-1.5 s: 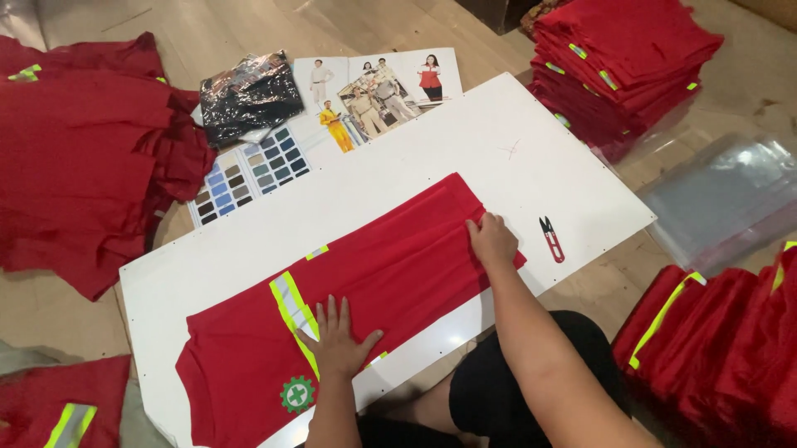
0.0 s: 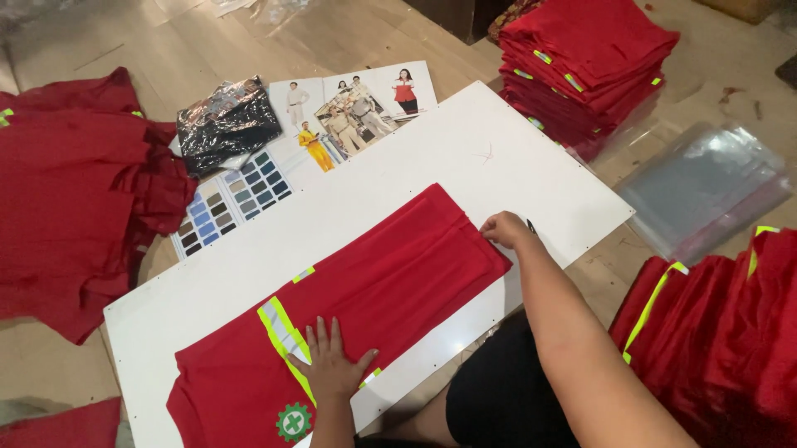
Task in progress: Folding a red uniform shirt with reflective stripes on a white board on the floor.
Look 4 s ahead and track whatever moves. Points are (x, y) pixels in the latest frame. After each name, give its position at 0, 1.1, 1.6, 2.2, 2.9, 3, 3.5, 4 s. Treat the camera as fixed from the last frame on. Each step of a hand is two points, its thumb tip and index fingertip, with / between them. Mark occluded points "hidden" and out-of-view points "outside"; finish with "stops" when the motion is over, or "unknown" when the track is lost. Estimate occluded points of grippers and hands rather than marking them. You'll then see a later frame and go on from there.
red thread snips: (533, 229) (496, 231) (505, 247) (500, 246) (490, 225) (498, 210) (479, 211) (475, 215)
right hand: (487, 237)/(484, 237) (498, 235)/(499, 234) (502, 236)/(500, 251) (494, 237)/(496, 251) (487, 227)/(489, 230) (494, 216)/(495, 213) (478, 213)/(482, 217) (475, 217)/(477, 223)

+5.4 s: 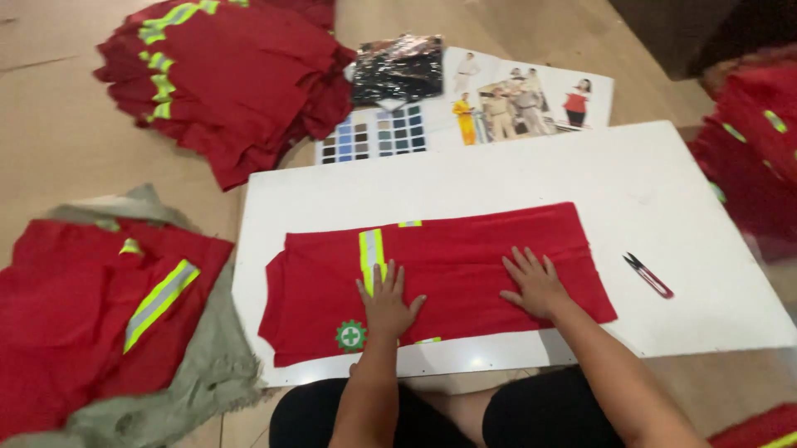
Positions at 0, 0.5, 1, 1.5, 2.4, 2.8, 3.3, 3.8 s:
left hand: (424, 296)/(403, 269) (427, 291)/(406, 266) (507, 323)/(504, 301) (340, 298)/(331, 284) (284, 351)/(283, 344) (276, 347)/(279, 344) (281, 350)/(280, 349) (273, 348)/(272, 345)
right hand: (504, 287)/(507, 258) (570, 263)/(590, 242) (576, 272)/(590, 264) (570, 264)/(578, 260) (572, 265)/(579, 273) (592, 260)/(593, 276) (581, 267)/(589, 273) (525, 335)/(532, 322)

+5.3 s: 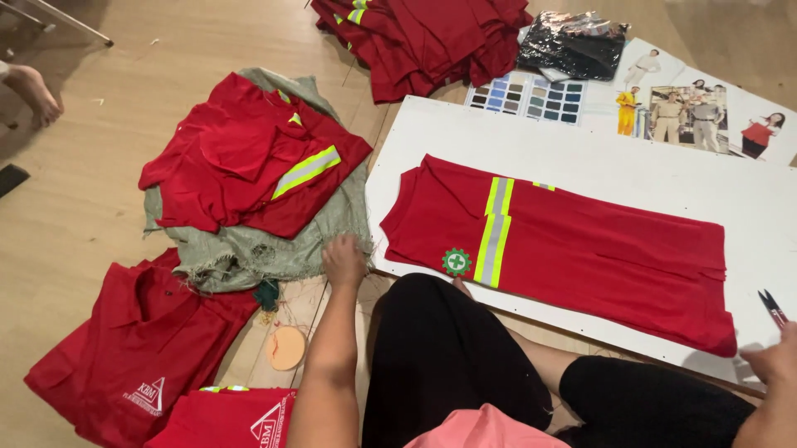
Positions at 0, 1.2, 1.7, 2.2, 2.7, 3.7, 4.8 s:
red uniform shirt with reflective stripe and green badge: (554, 249) (525, 252) (526, 256) (505, 252) (506, 255) (505, 256) (525, 249)
left hand: (357, 251)/(356, 245) (564, 292)/(565, 277) (648, 262)/(641, 264) (628, 283)/(616, 261) (635, 293)/(642, 264) (636, 310)/(634, 278) (666, 272)/(661, 251)
right hand: (744, 354)/(776, 328) (695, 323)/(725, 324) (695, 312)/(713, 283) (680, 290)/(669, 277) (656, 304)/(654, 287) (627, 285)/(635, 255) (579, 317)/(632, 282)

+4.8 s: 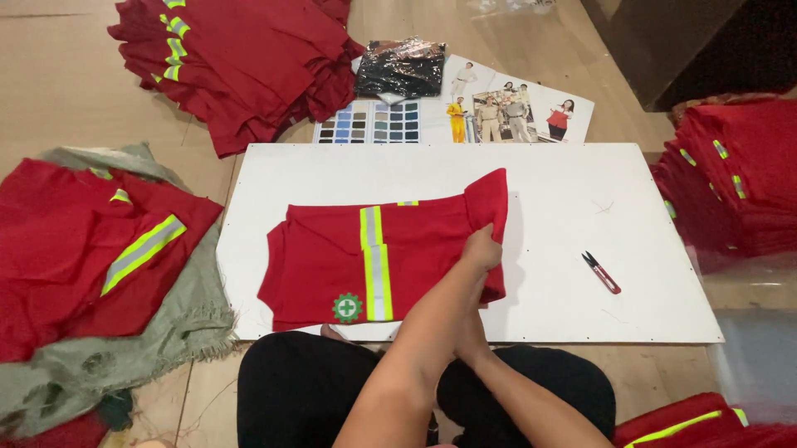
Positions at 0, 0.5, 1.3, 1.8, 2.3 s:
red uniform shirt with reflective stripe and green badge: (392, 259) (370, 251) (394, 237) (392, 240) (391, 243)
left hand: (500, 248)/(494, 229) (379, 232)/(372, 210) (363, 261)/(351, 269) (341, 248)/(337, 251) (327, 255)/(317, 252)
right hand: (428, 317)/(463, 269) (372, 319)/(385, 298) (459, 263)/(461, 248) (391, 303)/(394, 316) (389, 306)/(390, 321)

